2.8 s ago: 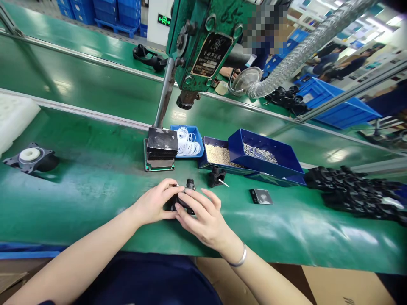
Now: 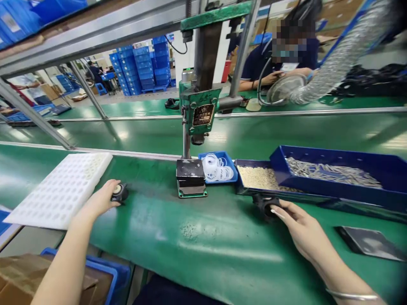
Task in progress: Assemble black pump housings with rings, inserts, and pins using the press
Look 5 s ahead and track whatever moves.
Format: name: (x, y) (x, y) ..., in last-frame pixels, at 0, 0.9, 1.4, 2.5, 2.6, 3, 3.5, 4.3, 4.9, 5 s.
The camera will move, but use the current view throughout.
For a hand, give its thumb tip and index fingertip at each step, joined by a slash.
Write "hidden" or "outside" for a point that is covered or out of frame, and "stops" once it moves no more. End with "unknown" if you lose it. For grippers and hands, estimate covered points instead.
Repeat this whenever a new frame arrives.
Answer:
black pump base with white rotor: (119, 192) (216, 228) (216, 228) (207, 230) (205, 229) (204, 229) (204, 229) (185, 170) (188, 162) (187, 163)
black pump cover with pin: hidden (254, 211) (250, 209) (207, 207) (208, 212) (208, 220) (208, 221) (186, 159) (190, 153) (189, 154)
steel press lever with red knob: (245, 47) (245, 47) (245, 47) (245, 47) (245, 47) (245, 47) (245, 47) (245, 47) (243, 135) (237, 136)
left hand: (123, 202)/(124, 184) (196, 194)/(183, 163) unknown

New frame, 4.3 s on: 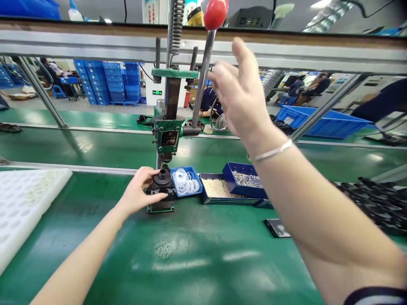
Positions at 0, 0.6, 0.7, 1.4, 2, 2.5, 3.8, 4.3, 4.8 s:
black pump base with white rotor: (162, 187) (164, 179) (163, 180) (188, 240) (188, 239) (198, 236) (193, 242) stops
black pump cover with pin: (163, 177) (166, 170) (165, 171) (188, 232) (188, 231) (198, 228) (193, 232) stops
steel press lever with red knob: (205, 68) (207, 156) (204, 157) (202, 113) stops
left hand: (164, 197)/(161, 176) (165, 184)/(162, 167) (165, 183)/(162, 167) (183, 243)/(187, 224) (183, 243)/(187, 222) (196, 213)/(194, 196) (187, 236)/(188, 213) (191, 253)/(188, 220) (189, 251)/(188, 224)
right hand: (216, 73)/(227, 41) (216, 207)/(219, 219) (218, 208)/(221, 220) (237, 166)/(240, 170) (241, 167)/(244, 170) (232, 176)/(233, 184) (216, 233)/(211, 235) (213, 248)/(210, 253) (218, 260)/(207, 243)

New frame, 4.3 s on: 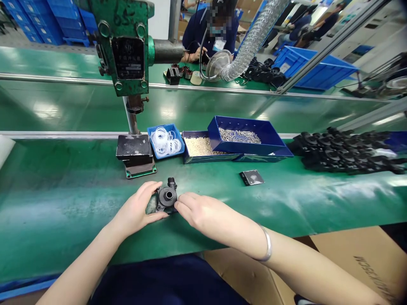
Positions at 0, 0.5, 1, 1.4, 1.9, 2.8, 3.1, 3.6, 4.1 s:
left hand: (165, 213)/(163, 184) (164, 211)/(162, 188) (163, 209)/(162, 189) (160, 206)/(159, 185) (156, 201)/(155, 180) (155, 197)/(155, 200) (161, 205)/(161, 207) (159, 214)/(161, 202) (167, 210)/(160, 180)
right hand: (187, 207)/(183, 211) (191, 216)/(181, 204) (187, 217)/(178, 211) (227, 133)/(229, 134) (228, 115)/(230, 121) (225, 134)/(229, 134) (225, 134)/(231, 137) (237, 125)/(235, 126) (180, 186)/(171, 181)

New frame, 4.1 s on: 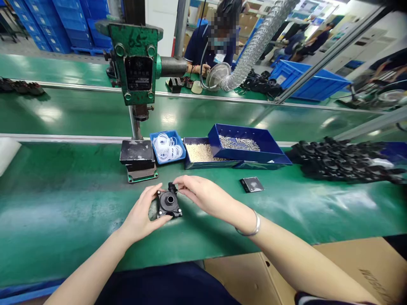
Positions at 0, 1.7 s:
right hand: (182, 190)/(173, 185) (184, 215)/(177, 198)

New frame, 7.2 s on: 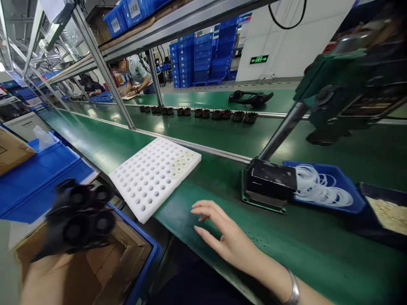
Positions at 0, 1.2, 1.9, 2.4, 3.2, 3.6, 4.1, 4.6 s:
white foam tray with holes: (155, 175) (155, 175) (151, 173) (145, 164) stops
pair of black pump bases: (69, 216) (205, 211) (206, 203) (209, 202) (229, 201) (216, 199) (183, 185) (185, 184)
pair of black pump bases: (102, 212) (229, 241) (227, 218) (230, 218) (247, 232) (241, 230) (238, 214) (246, 210)
left hand: (94, 212)/(93, 193) (207, 211)/(212, 208) (173, 197)/(177, 188) (164, 182)/(169, 170) (215, 210)/(243, 190) (201, 197)/(223, 187) (178, 186)/(190, 175) (189, 180)/(195, 169)
right hand: (201, 229)/(192, 215) (238, 227)/(215, 225) (224, 211)/(213, 211) (229, 211)/(215, 211) (245, 220)/(242, 207) (244, 219)/(240, 211) (249, 212)/(246, 211) (260, 206)/(253, 208)

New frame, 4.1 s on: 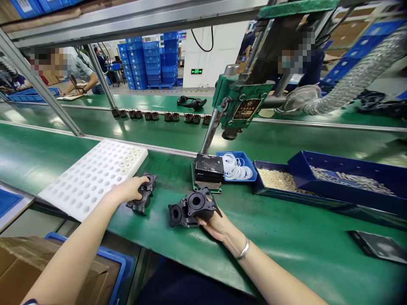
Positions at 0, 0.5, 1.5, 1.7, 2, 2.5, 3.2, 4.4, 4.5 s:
pair of black pump bases: (142, 193) (143, 192) (143, 191) (143, 195) (142, 195) (137, 194) (140, 198) (141, 201) (141, 201)
pair of black pump bases: (189, 208) (194, 203) (163, 200) (161, 202) (158, 199) (150, 199) (152, 204) (156, 206) (156, 206)
left hand: (137, 196)/(149, 181) (146, 188)/(151, 176) (152, 187)/(159, 174) (148, 191)/(152, 179) (146, 193)/(150, 180) (140, 193)/(146, 181) (140, 197)/(146, 185) unknown
right hand: (196, 204)/(195, 204) (202, 197)/(199, 200) (186, 213)/(184, 196) (158, 226)/(159, 194) (152, 216)/(154, 189) (145, 219)/(147, 192) (145, 221)/(145, 195) (145, 265)/(138, 263) (146, 264)/(138, 263)

